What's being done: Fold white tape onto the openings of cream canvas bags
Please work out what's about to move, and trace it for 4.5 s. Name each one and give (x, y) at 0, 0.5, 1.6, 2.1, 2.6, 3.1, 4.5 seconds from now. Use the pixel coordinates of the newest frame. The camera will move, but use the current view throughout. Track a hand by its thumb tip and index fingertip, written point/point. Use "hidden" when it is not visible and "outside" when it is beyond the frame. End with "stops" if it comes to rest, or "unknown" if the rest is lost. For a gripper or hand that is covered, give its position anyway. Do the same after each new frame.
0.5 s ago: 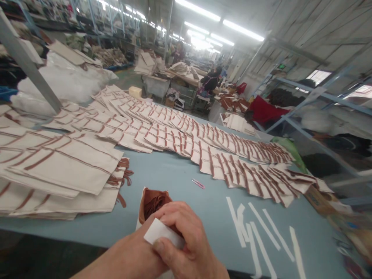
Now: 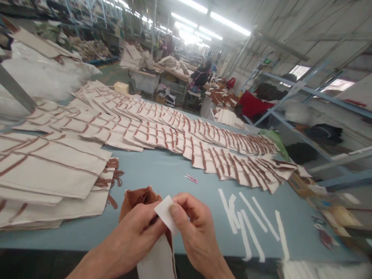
cream canvas bag with brown lining: (152, 240) (156, 247) (161, 236) (155, 228) (152, 230) (143, 236) (136, 238)
white tape strip: (167, 213) (157, 223) (171, 206) (210, 210) (179, 206) (158, 230) (160, 232)
left hand: (172, 219)/(164, 234) (163, 217)/(155, 227) (165, 203)/(159, 227) (157, 201)/(145, 223) (150, 199)/(143, 224) (145, 207)/(142, 234) (143, 215)/(138, 243)
right hand: (166, 205)/(163, 218) (161, 218)/(155, 224) (173, 201)/(167, 216) (223, 191)/(214, 200) (180, 191)/(174, 208) (156, 222)/(156, 235) (154, 222)/(153, 236)

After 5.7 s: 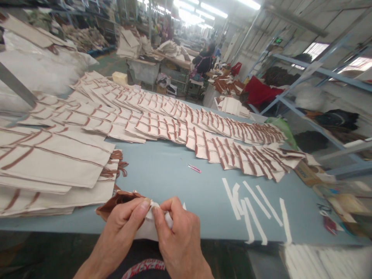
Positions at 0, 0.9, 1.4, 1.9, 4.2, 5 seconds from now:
cream canvas bag with brown lining: (142, 221) (143, 220) (143, 220) (141, 223) (102, 242) (128, 271)
white tape strip: (164, 216) (166, 217) (166, 217) (163, 218) (118, 252) outside
left hand: (148, 199)/(139, 225) (153, 211)/(152, 225) (150, 210)/(156, 222) (149, 211)/(157, 223) (108, 213)/(107, 236) (106, 247)/(102, 278)

